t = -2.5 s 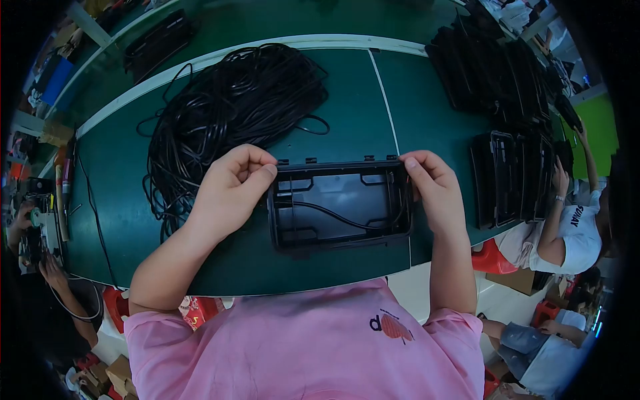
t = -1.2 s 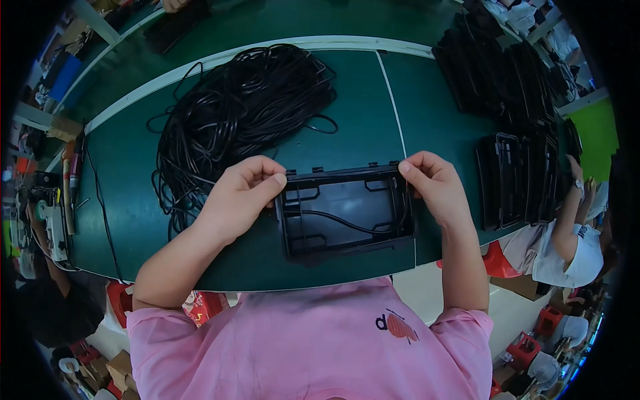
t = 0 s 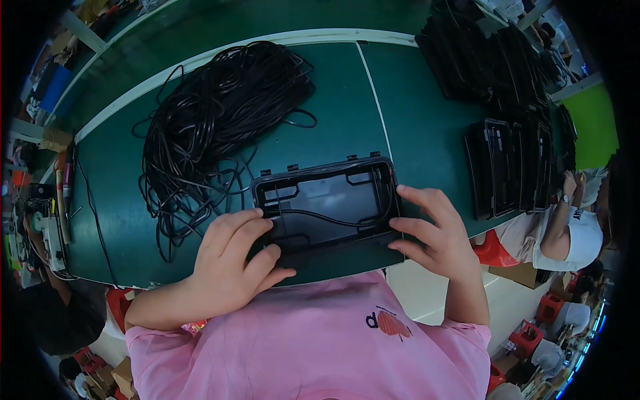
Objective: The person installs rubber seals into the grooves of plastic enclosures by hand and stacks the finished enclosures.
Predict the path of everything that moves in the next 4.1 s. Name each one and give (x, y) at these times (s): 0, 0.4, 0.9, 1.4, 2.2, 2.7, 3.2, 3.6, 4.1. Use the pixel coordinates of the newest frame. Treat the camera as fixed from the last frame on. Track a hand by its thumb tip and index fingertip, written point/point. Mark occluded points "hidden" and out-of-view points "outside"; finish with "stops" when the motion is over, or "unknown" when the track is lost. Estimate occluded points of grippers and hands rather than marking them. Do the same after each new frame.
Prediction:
left hand: (283, 274)/(273, 249) (277, 270)/(262, 221) (275, 270)/(264, 238) (274, 268)/(267, 256) (272, 263)/(267, 259) (269, 264)/(261, 257) (272, 264)/(265, 261) (266, 266)/(265, 261) (265, 263)/(265, 256)
right hand: (394, 246)/(398, 221) (396, 240)/(400, 206) (399, 239)/(401, 226) (395, 245)/(394, 242) (390, 245)/(391, 238) (391, 245)/(398, 239) (392, 242)/(395, 241) stops

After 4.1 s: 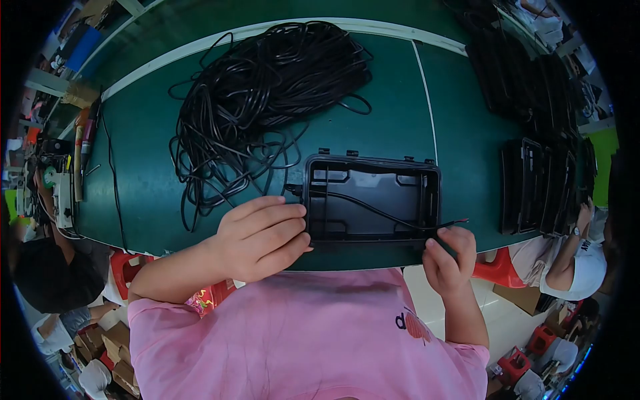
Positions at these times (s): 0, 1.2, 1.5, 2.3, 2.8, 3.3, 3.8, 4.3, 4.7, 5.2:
thin black rubber seal: (373, 161) (396, 164) (395, 162) (390, 162) (367, 160) (369, 159) (368, 161) (370, 161) (364, 160) (359, 159)
left hand: (303, 244)/(307, 236) (371, 181)/(374, 163) (375, 174)/(373, 166) (375, 170)/(373, 162) (329, 159)/(325, 153) (345, 160)/(333, 160) (356, 164)/(335, 164) (361, 165)/(334, 159) (353, 159)/(341, 155) (352, 161)/(340, 155)
right hand: (428, 246)/(428, 241) (437, 166)/(435, 161) (419, 168)/(420, 170) (401, 162)/(402, 163) (397, 165)/(403, 167) (392, 166)/(402, 171) (379, 164)/(394, 171) (374, 163)/(393, 171) (373, 162)/(394, 170) (361, 160)/(378, 165)

